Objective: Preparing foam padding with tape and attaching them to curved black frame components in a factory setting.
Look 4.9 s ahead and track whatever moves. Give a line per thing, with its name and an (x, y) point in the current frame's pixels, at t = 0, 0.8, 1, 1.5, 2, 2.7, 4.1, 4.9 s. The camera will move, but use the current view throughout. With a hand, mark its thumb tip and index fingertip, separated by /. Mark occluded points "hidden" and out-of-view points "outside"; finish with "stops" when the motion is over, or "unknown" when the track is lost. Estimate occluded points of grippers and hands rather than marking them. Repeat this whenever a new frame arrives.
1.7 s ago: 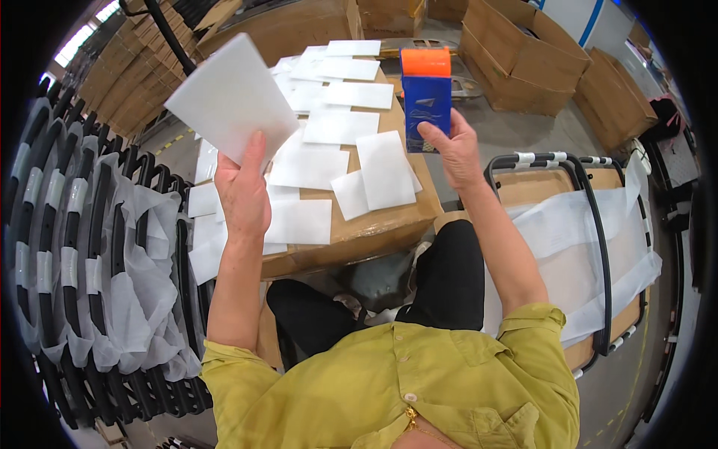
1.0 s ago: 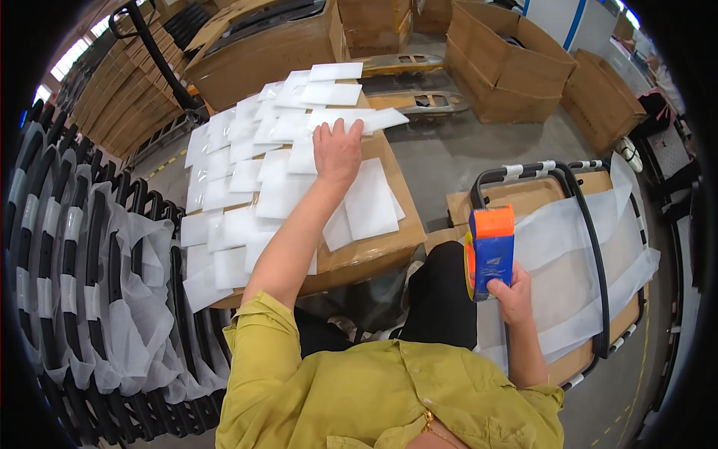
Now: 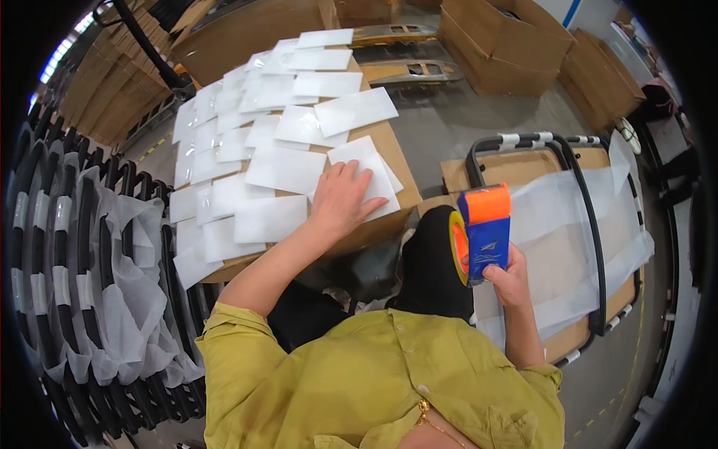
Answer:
blue and orange tape dispenser: (482, 233) (434, 301) (425, 302) (418, 297) (409, 279) (403, 275) (496, 246) (538, 248)
white foam sheet: (366, 174) (357, 194) (357, 194) (357, 194) (357, 194) (358, 200) (480, 201) (465, 208)
white foam sheet: (392, 181) (392, 181) (392, 181) (392, 181) (392, 181) (392, 181) (392, 181) (398, 229)
left hand: (374, 198)/(366, 176) (403, 258)/(405, 279) (400, 295)/(400, 295) (386, 255)/(388, 259) (359, 150)/(352, 144) (339, 225)/(363, 254) (420, 263)/(423, 251) (459, 235)/(471, 235)
right hand: (486, 267)/(477, 239) (440, 343)/(441, 302) (434, 345)/(436, 305) (430, 340)/(428, 311) (418, 310)/(414, 295) (416, 286)/(406, 282) (523, 235)/(504, 229) (565, 259)/(547, 248)

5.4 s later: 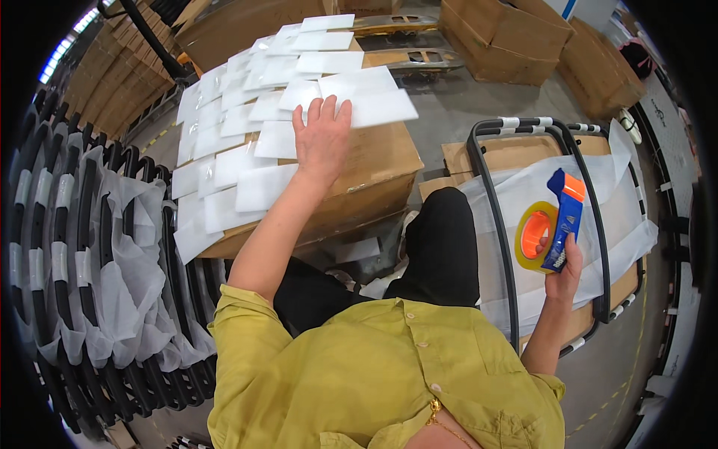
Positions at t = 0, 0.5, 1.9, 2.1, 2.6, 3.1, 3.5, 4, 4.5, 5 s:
blue and orange tape dispenser: (552, 224) (551, 229) (530, 215) (522, 217) (524, 187) (495, 201) (480, 242) (438, 239) (507, 237) (506, 232)
white foam sheet: (376, 109) (353, 120) stops
white foam sheet: (357, 250) hidden hidden hidden (391, 243) (395, 126) stops
left hand: (339, 124)/(344, 105) (385, 227)/(387, 223) (414, 236)/(417, 230) (408, 247)/(410, 241) (354, 252)/(361, 236) (397, 135)/(379, 106) (461, 197)/(457, 198) (415, 185)/(410, 193) (390, 134)/(395, 147) (424, 114)/(444, 87)
right hand: (574, 236)/(559, 223) (572, 236)/(557, 225) (533, 214)/(529, 221) (532, 215)/(527, 220) (541, 190)/(530, 188) (517, 231)/(500, 207) (496, 280)/(488, 252) (457, 272)/(446, 254) (529, 269)/(519, 248) (521, 269)/(512, 246)

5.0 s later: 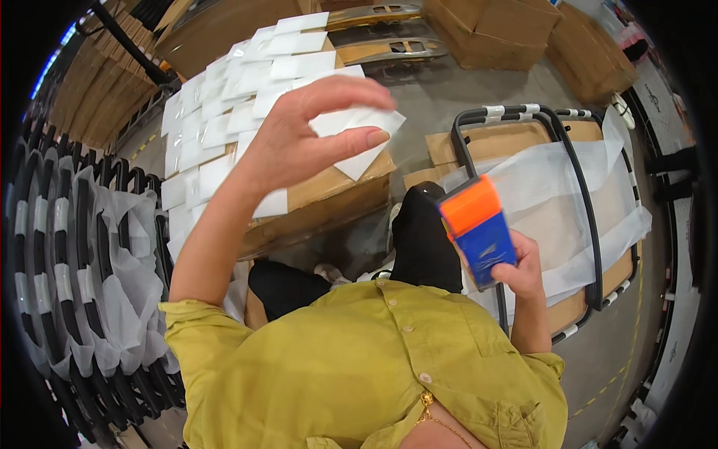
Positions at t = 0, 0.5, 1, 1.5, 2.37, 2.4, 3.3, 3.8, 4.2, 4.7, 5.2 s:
blue and orange tape dispenser: (477, 232) (451, 272) (439, 267) (439, 264) (410, 259) (401, 259) (401, 233) (400, 261) (409, 237) (299, 304) (290, 381)
white foam sheet: (365, 135) (365, 135) (362, 133) (356, 153) (356, 153) (356, 153) (359, 156) (333, 162) (482, 378) (211, 393) (290, 441)
left hand: (376, 130)/(394, 101) (418, 289)/(418, 280) (407, 300)/(412, 291) (405, 292)/(409, 285) (355, 117)/(349, 114) (355, 122)/(348, 119) (332, 177)/(333, 181) (346, 184)/(353, 178) (436, 316)/(449, 314) (224, 391)/(221, 387) (302, 431)/(304, 430)
right hand: (491, 270)/(485, 245) (474, 293)/(464, 271) (392, 104)/(390, 109) (383, 117)/(389, 107) (431, 282)/(423, 269) (420, 280)/(413, 269) (414, 241)/(407, 245) (426, 288)/(423, 275) (432, 235)/(427, 246) (343, 297)/(336, 281) (316, 369)/(304, 369)

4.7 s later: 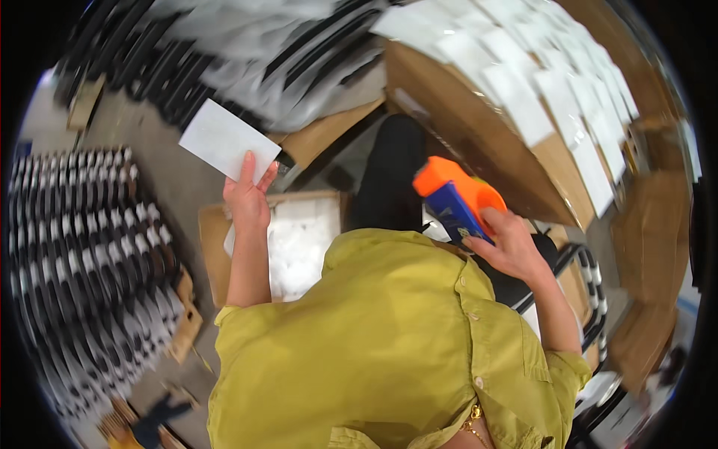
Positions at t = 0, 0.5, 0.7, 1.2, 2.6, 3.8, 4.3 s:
blue and orange tape dispenser: (458, 202) (320, 226) (294, 196) stops
white foam sheet: (230, 141) (218, 256) (226, 210) (376, 117) (387, 35) (389, 22) (442, 57)
left hand: (247, 155)/(245, 148) (234, 258)/(235, 258) (247, 223)/(247, 220) (383, 143)/(391, 138) (391, 49)/(395, 49) (364, 20)/(396, 45) (403, 114)/(424, 146)
right hand: (474, 240)/(482, 223) (336, 239)/(326, 225) (344, 214)/(328, 188) (427, 137)/(420, 126) (540, 220)/(560, 220) (533, 128)/(534, 112) (412, 44)/(407, 50)

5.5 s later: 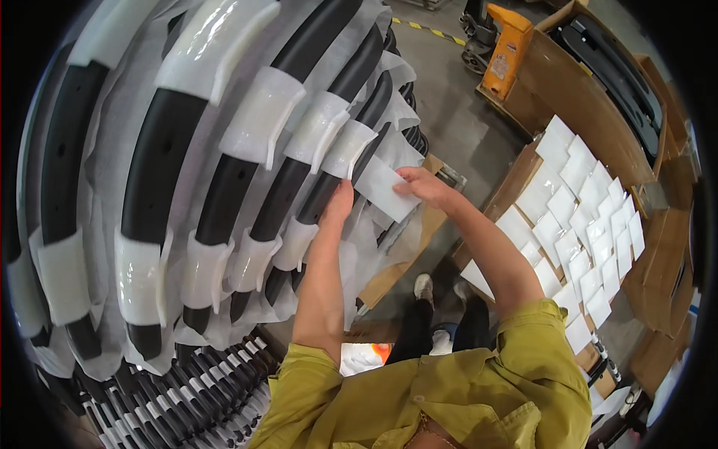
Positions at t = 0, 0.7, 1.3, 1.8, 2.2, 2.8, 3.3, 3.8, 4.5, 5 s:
white foam sheet: (387, 187) (388, 188) (371, 182) (365, 189) (355, 181) (365, 180) (364, 186) (354, 179) (354, 177) (364, 171)
left hand: (351, 172)/(334, 166) (363, 180)/(353, 200) (352, 180)/(344, 180) (344, 184)/(339, 197) (357, 198)/(347, 194) (360, 186)/(340, 178) (340, 186)/(328, 182) (344, 186)/(337, 181) (338, 181)/(332, 177) (364, 194)/(360, 176)
right hand: (395, 189)/(389, 182) (390, 180)/(380, 166) (367, 171)/(361, 163) (370, 183)/(366, 177) (362, 193)/(355, 181) (364, 188)/(367, 192) (368, 195)/(375, 203) (368, 180)/(368, 155) (368, 182)/(361, 173) (372, 185)/(369, 180)

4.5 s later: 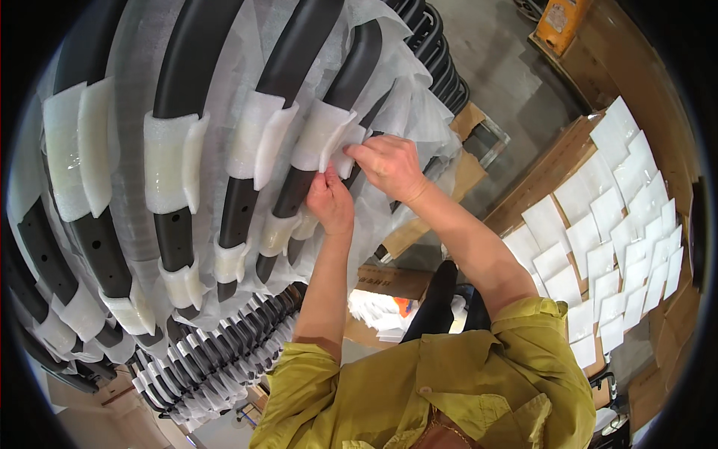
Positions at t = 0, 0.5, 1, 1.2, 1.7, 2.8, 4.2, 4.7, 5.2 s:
white foam sheet: (347, 152) (358, 145) (355, 144) (348, 142) (365, 133) hidden hidden hidden hidden
left hand: (328, 157)/(324, 150) (353, 176)/(348, 155) (360, 154)/(331, 133) (360, 164)/(334, 135) (368, 141)/(346, 133) (106, 408)/(96, 415) (68, 342)/(63, 331) (70, 346)/(65, 337) unknown
right hand: (363, 158)/(351, 150) (371, 158)/(366, 154) (367, 157)/(373, 151) (363, 145)/(367, 142) (399, 120)/(399, 116) (74, 388)/(63, 372) (60, 347)/(56, 348) (60, 350)/(55, 361) (60, 344)/(58, 354)

